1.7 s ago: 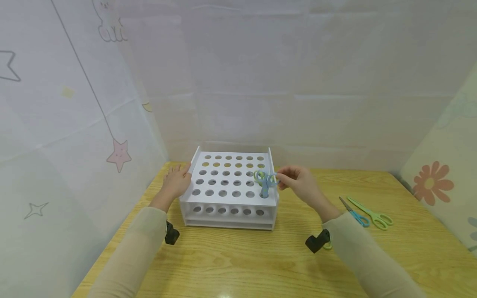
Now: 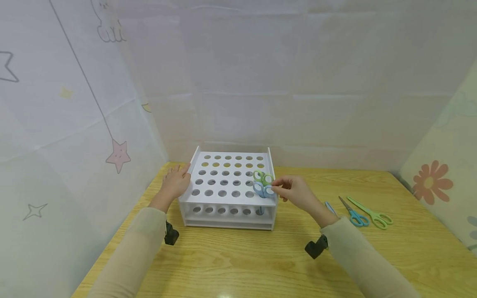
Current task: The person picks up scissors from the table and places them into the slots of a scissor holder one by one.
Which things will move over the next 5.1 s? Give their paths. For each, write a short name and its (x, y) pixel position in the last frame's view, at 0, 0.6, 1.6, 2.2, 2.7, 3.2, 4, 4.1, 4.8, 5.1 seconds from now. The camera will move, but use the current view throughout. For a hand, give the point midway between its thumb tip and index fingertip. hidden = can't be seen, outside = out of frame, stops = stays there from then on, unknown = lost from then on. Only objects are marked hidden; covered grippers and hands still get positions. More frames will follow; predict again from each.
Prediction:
light green scissors: (328, 237) (328, 237) (328, 237) (328, 237) (328, 237) (330, 233) (335, 217) (336, 215) (331, 185) (323, 175)
right hand: (276, 189) (292, 186) (330, 208) (337, 228) (338, 243) (339, 247) (346, 220) (347, 216) (341, 186) (336, 175)

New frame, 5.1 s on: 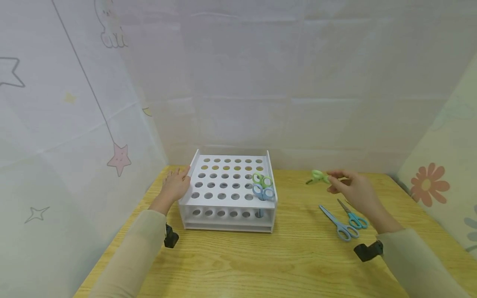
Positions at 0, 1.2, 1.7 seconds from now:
light green scissors: (318, 177) (283, 152) (259, 154)
right hand: (333, 177) (300, 142) (277, 141)

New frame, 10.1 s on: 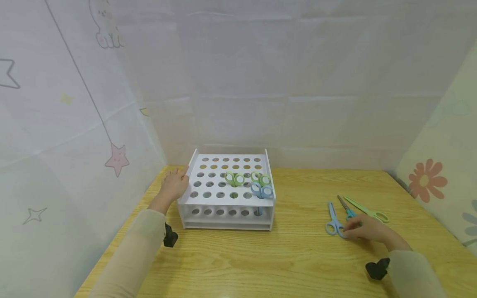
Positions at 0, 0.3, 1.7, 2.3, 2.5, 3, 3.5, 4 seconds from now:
light blue scissors: (335, 221) (335, 221) (335, 200) (331, 183) (329, 176) (319, 164) (307, 151) (291, 147)
right hand: (350, 234) (349, 237) (350, 212) (350, 190) (348, 182) (343, 164) (330, 150) (314, 143)

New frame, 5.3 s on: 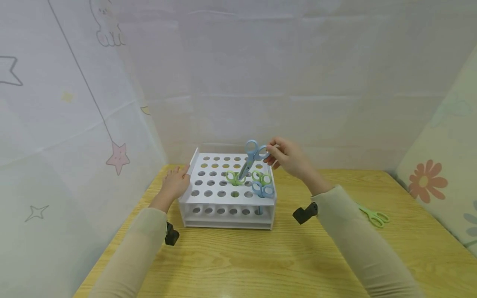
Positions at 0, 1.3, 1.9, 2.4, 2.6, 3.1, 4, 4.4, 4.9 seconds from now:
light blue scissors: (252, 158) (238, 182) (235, 189) (235, 193) stops
right hand: (271, 151) (252, 174) (247, 184) (246, 189) (245, 190) (246, 187) (274, 166) (298, 157) (317, 155)

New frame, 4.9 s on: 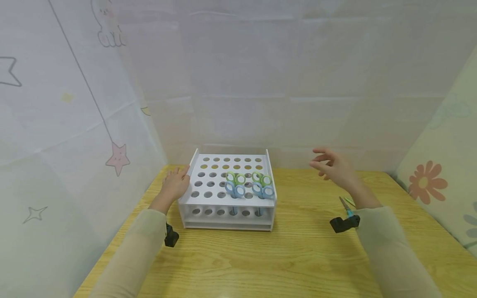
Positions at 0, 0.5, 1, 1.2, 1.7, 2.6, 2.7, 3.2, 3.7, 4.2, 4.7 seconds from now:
teal scissors with bare metal blades: (349, 212) (349, 212) (349, 212) (349, 212) (349, 212) (349, 212) (349, 212) (351, 214) (351, 212) (352, 206) (354, 189)
right hand: (318, 156) (336, 159) (348, 166) (352, 172) (358, 183) (362, 208) (363, 210) (363, 221) (363, 220) (364, 211) (363, 191)

